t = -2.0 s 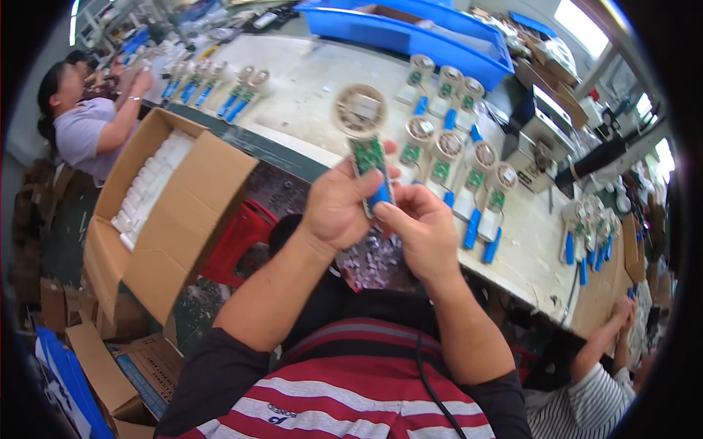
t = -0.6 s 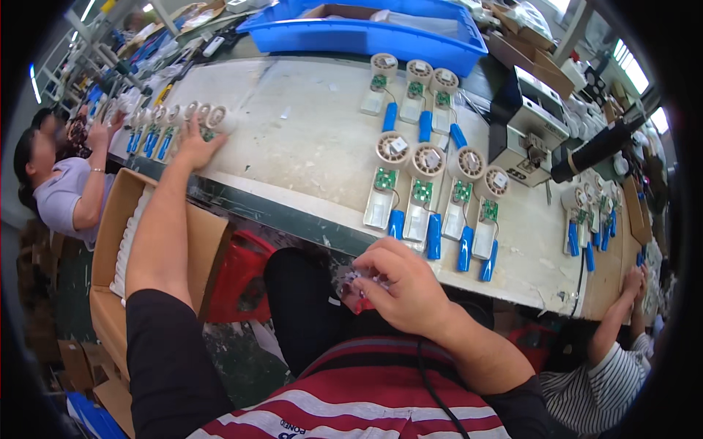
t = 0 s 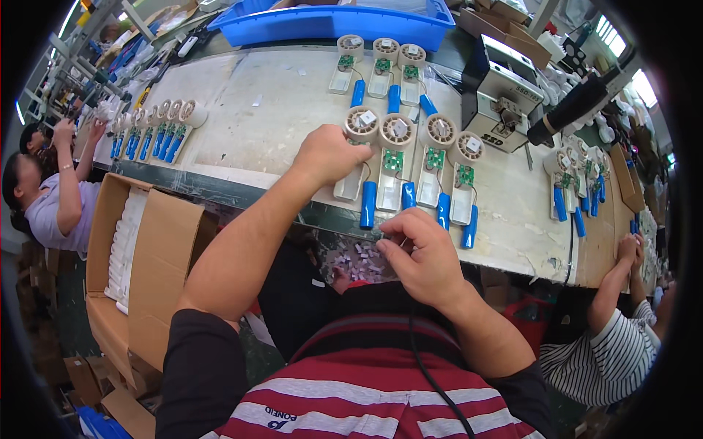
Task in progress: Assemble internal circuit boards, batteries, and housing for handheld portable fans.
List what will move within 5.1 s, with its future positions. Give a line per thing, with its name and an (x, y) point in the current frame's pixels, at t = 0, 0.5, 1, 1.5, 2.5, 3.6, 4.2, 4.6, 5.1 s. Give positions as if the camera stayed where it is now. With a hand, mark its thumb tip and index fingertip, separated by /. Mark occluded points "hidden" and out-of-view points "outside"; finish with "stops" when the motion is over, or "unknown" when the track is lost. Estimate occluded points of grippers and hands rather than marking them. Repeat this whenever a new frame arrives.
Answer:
white handheld fan with blue battery: (355, 156) (297, 151) (298, 163) (294, 163) (280, 164) (301, 183) (306, 193) (313, 194) (301, 187)
left hand: (375, 154)/(351, 150) (314, 142)/(309, 135) (297, 146)/(300, 138) (283, 145)/(295, 135) (268, 153)/(283, 133) (287, 173)/(297, 142) (323, 191)/(331, 166) (324, 190)/(338, 170) (315, 183)/(322, 160)
right hand: (384, 245)/(385, 232) (321, 218)/(320, 205) (312, 217)/(312, 206) (318, 189)/(323, 189) (340, 203)/(341, 179) (333, 232)/(325, 202) (341, 247)/(338, 231) (351, 243)/(348, 235) (340, 249)/(333, 229)

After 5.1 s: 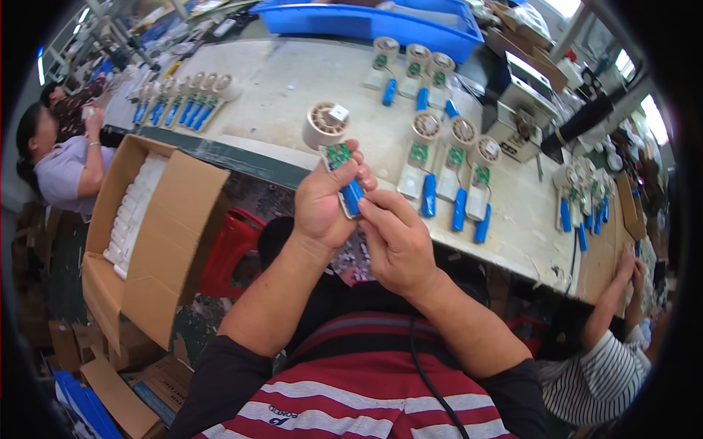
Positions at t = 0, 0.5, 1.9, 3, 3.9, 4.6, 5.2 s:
white handheld fan with blue battery: (337, 157) (242, 99) (233, 103) stops
white handheld fan with blue battery: (380, 63) (380, 63) (343, 99) (334, 117) (353, 136) (390, 147) (410, 150)
left hand: (347, 160)/(355, 141) (266, 104)/(240, 98) (345, 104)/(347, 111) (310, 117)/(349, 116) (325, 127)/(372, 128) (337, 120)/(399, 131) (344, 117)/(409, 129)
right hand: (363, 225)/(360, 203) (371, 225)/(368, 203) (368, 191)/(364, 179) (343, 174)/(341, 168) (371, 208)/(376, 206) (392, 253)/(398, 244) (401, 217)/(404, 183)

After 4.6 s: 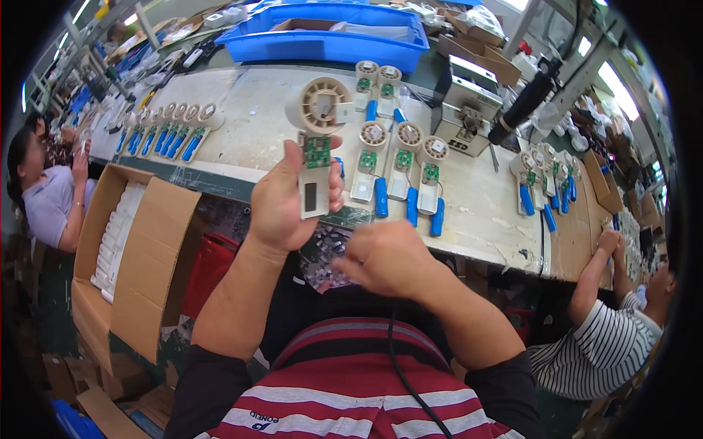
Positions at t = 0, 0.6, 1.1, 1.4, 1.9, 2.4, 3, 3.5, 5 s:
white handheld fan with blue battery: (316, 153) (319, 153) (337, 158) (331, 160) (334, 166) (335, 173) (341, 177) (333, 175) (214, 138)
left hand: (280, 138)/(337, 141) (282, 134)/(344, 137) (303, 148)/(349, 142) (293, 152)/(341, 143) (293, 161)/(344, 147) (297, 172)/(345, 155) (340, 188)/(360, 174) (345, 190)/(353, 176) (335, 142)/(315, 129)
right hand: (347, 252)/(351, 243) (351, 219)/(350, 187) (359, 232)/(358, 191) (354, 233)/(349, 189) (352, 235)/(340, 192) (354, 228)/(359, 199) (367, 237)/(370, 225) (364, 242)/(361, 229) (375, 212)/(375, 211)

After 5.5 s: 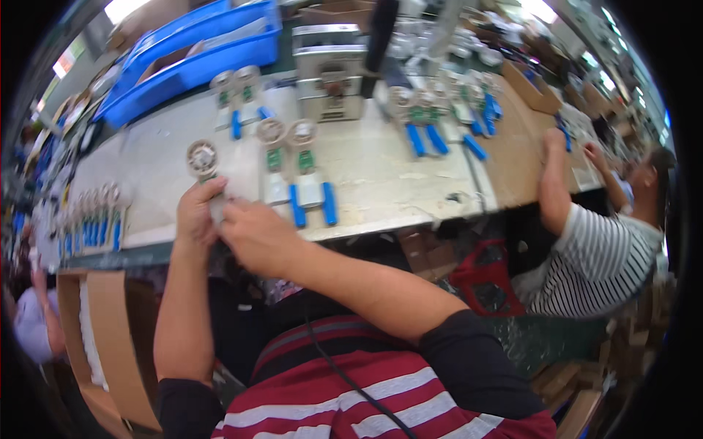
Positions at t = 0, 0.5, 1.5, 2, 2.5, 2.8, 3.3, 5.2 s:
white handheld fan with blue battery: (210, 187) (214, 201) (215, 202) (215, 202) (208, 201) (203, 202) (203, 203) (207, 197)
left hand: (222, 179)/(226, 179) (186, 187)/(221, 184) (184, 192)/(222, 184) (183, 193)/(220, 185) (174, 193)/(212, 188) (169, 197)/(207, 188) (170, 198)/(208, 188) (219, 194)/(217, 185)
right hand: (238, 239)/(237, 234) (238, 249)/(231, 243) (227, 229)/(231, 226) (230, 229)/(232, 227) (253, 276)/(257, 266) (243, 243)/(245, 214) (241, 240)/(234, 219) (241, 225)/(235, 220)

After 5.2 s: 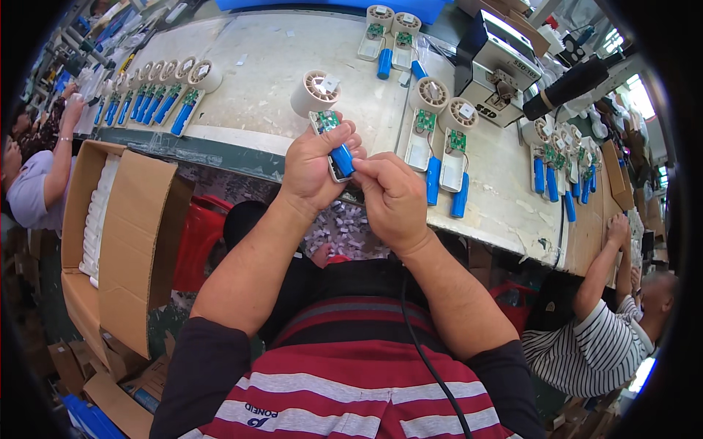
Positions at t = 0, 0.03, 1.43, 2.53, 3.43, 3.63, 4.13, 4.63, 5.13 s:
white handheld fan with blue battery: (326, 123) (325, 123) (325, 121) (341, 135) (207, 93) stops
white handheld fan with blue battery: (425, 121) (425, 121) (425, 121) (425, 121) (425, 121) (425, 121) (402, 119) (367, 136) (363, 136)
left hand: (343, 126)/(341, 115) (342, 126)/(340, 115) (340, 126)/(339, 114) (358, 157)/(354, 143) (223, 100)/(203, 91) (351, 111)/(333, 108) (421, 119)/(404, 105) (364, 113)/(359, 105) (358, 114)/(356, 103)
right hand: (358, 172)/(355, 165) (357, 172)/(354, 165) (356, 181)/(346, 164) (342, 185)/(350, 174) (386, 210)/(388, 193) (430, 202)/(435, 189) (443, 205)/(450, 184) (355, 197)/(357, 177) (366, 175)/(370, 174)

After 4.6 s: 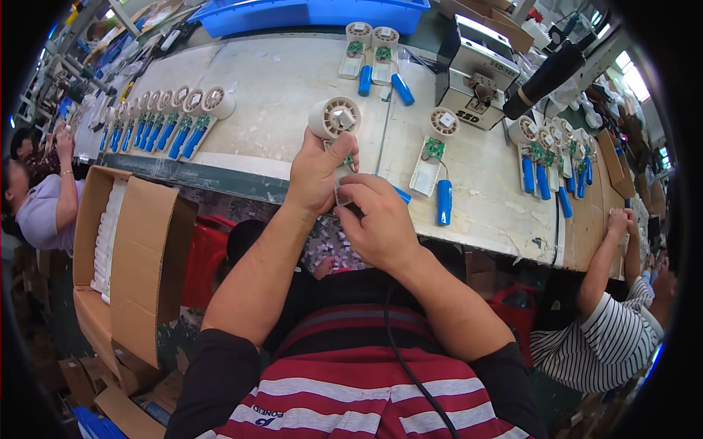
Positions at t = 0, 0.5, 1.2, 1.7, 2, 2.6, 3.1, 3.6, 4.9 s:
white handheld fan with blue battery: (344, 155) (340, 155) (332, 150) (333, 150) (334, 149) (334, 141) (335, 141) (329, 137) (316, 140)
left hand: (344, 132)/(341, 125) (338, 134)/(337, 122) (329, 127)/(337, 120) (331, 139)/(337, 123) (326, 135)/(340, 127) (336, 145)/(351, 134) (350, 158)/(352, 132) (344, 150)/(349, 130) (329, 143)/(336, 133)
right hand: (342, 212)/(342, 193) (350, 191)/(353, 190) (359, 248)/(364, 244) (378, 207)/(384, 195) (359, 204)/(364, 183) (347, 185)/(356, 173) (353, 193)/(355, 175) (352, 193)/(355, 179) (344, 178)/(345, 174)

